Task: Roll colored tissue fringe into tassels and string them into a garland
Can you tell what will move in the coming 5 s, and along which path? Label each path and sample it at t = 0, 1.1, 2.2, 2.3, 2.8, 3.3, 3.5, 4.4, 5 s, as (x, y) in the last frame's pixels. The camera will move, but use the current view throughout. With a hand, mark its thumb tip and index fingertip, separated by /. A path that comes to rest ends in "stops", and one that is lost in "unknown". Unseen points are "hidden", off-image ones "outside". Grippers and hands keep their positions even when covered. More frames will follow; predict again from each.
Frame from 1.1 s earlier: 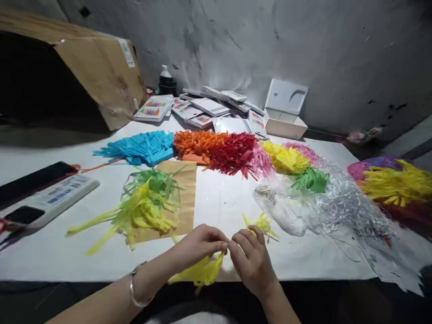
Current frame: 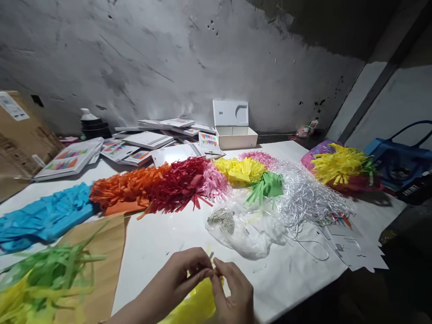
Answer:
yellow tissue tassel: (196, 301) (212, 303) outside outside outside outside outside outside (55, 309)
left hand: (213, 268)/(209, 277) (238, 224)/(238, 229) (155, 301)/(162, 304) (154, 303)/(160, 306) (145, 320)/outside (146, 323)/(154, 319) outside outside (75, 306)/(87, 304)
right hand: (218, 275)/(213, 263) (237, 254)/(229, 259) (169, 305)/outside (165, 309)/outside outside outside (154, 323)/outside outside (143, 323)/outside

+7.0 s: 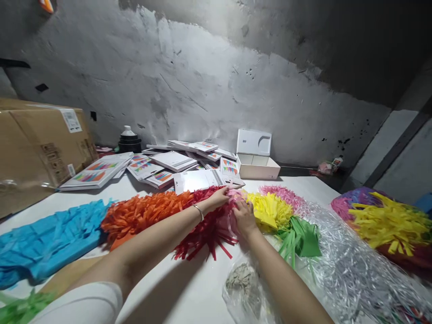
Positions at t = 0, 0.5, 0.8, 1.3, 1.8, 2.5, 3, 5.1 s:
stack of pink tissue fringe: (233, 212) (240, 220) (195, 230) outside outside outside outside (237, 203)
left hand: (237, 194)/(237, 190) (231, 186)/(233, 192) (189, 201)/(189, 196) outside outside outside outside outside
right hand: (233, 212)/(229, 213) (263, 191)/(257, 188) (248, 273)/(248, 277) (231, 295)/(225, 289) outside outside outside outside

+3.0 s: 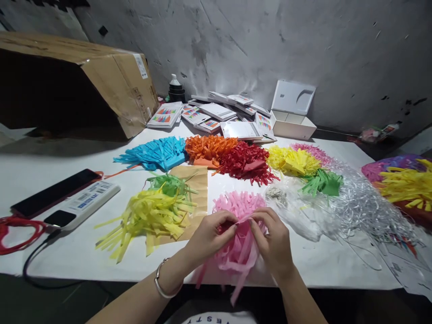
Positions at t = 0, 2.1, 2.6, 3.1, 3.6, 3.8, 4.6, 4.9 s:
stack of pink tissue fringe: (238, 234) (270, 149) stops
pink tissue fringe piece: hidden (294, 215) (257, 235) (238, 247) (239, 255) (249, 247) (237, 237) (244, 237)
pink tissue fringe piece: hidden (304, 214) (270, 246) (242, 261) (244, 270) (256, 263) (239, 243) (246, 243)
left hand: (239, 226)/(240, 229) (293, 206)/(297, 208) (261, 202)/(256, 199) (247, 209)/(249, 225) (253, 248)/(252, 244) (259, 271)/(268, 277) (205, 215)/(210, 203) (238, 262)/(244, 255)
right hand: (251, 220)/(246, 221) (309, 218)/(301, 206) (292, 238)/(281, 226) (267, 236)/(255, 223) (260, 238)/(252, 227) (269, 234)/(263, 220) (256, 251)/(246, 238) (248, 253)/(251, 238)

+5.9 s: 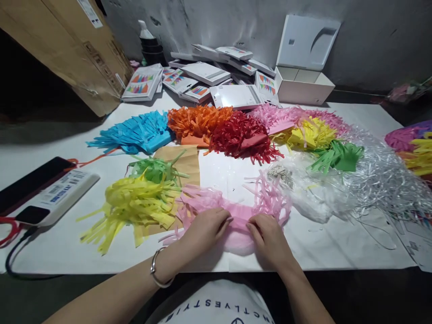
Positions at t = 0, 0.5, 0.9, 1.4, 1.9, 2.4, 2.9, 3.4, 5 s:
left hand: (227, 219)/(228, 226) (228, 208)/(225, 215) (233, 222)/(237, 219) (225, 214)/(222, 220) (227, 213)/(225, 212) (231, 221)/(231, 224) (227, 224)/(228, 228) (225, 220)/(223, 222) (232, 218)/(230, 223)
right hand: (249, 223)/(249, 228) (244, 225)/(241, 223) (245, 223)/(240, 221) (251, 214)/(249, 219) (247, 219)/(243, 224) (243, 221)/(239, 223) (251, 228)/(242, 229) (248, 218)/(248, 224) (242, 226)/(236, 227)

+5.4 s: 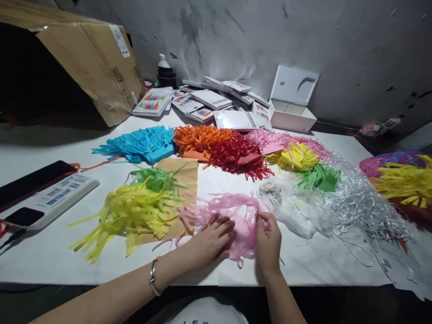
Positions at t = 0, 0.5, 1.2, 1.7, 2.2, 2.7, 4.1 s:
pink tissue fringe piece: (248, 209) (309, 227) (268, 245) (269, 238) (288, 245) (285, 247) (297, 255)
left hand: (229, 249)/(236, 239) (238, 217)/(246, 218) (315, 228)/(296, 229) (306, 216)/(297, 219) (294, 184)/(298, 187) (297, 195)/(303, 196) (298, 198)/(301, 202)
right hand: (260, 217)/(256, 218) (326, 237)/(322, 233) (301, 230)/(300, 226) (301, 224)/(292, 227) (304, 204)/(301, 208) (303, 208)/(299, 211) (314, 214)/(311, 220)

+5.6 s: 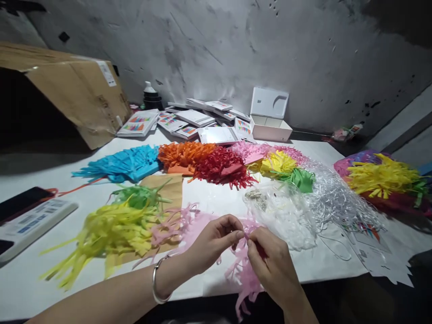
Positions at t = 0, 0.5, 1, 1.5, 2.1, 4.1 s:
pink tissue fringe piece: (247, 270) (203, 290) (182, 298) (110, 235) (124, 232) (124, 232)
pink tissue fringe piece: (201, 229) (201, 229) (201, 229) (207, 233) (211, 251) (209, 270)
left hand: (248, 235)/(242, 235) (210, 260)/(208, 265) (171, 272)/(165, 280) (107, 205)/(116, 195) (195, 256)/(198, 262) unknown
right hand: (251, 241)/(247, 252) (211, 266)/(206, 268) (178, 280)/(175, 292) (211, 246)/(201, 242) (219, 260)/(214, 265) (220, 283)/(211, 281)

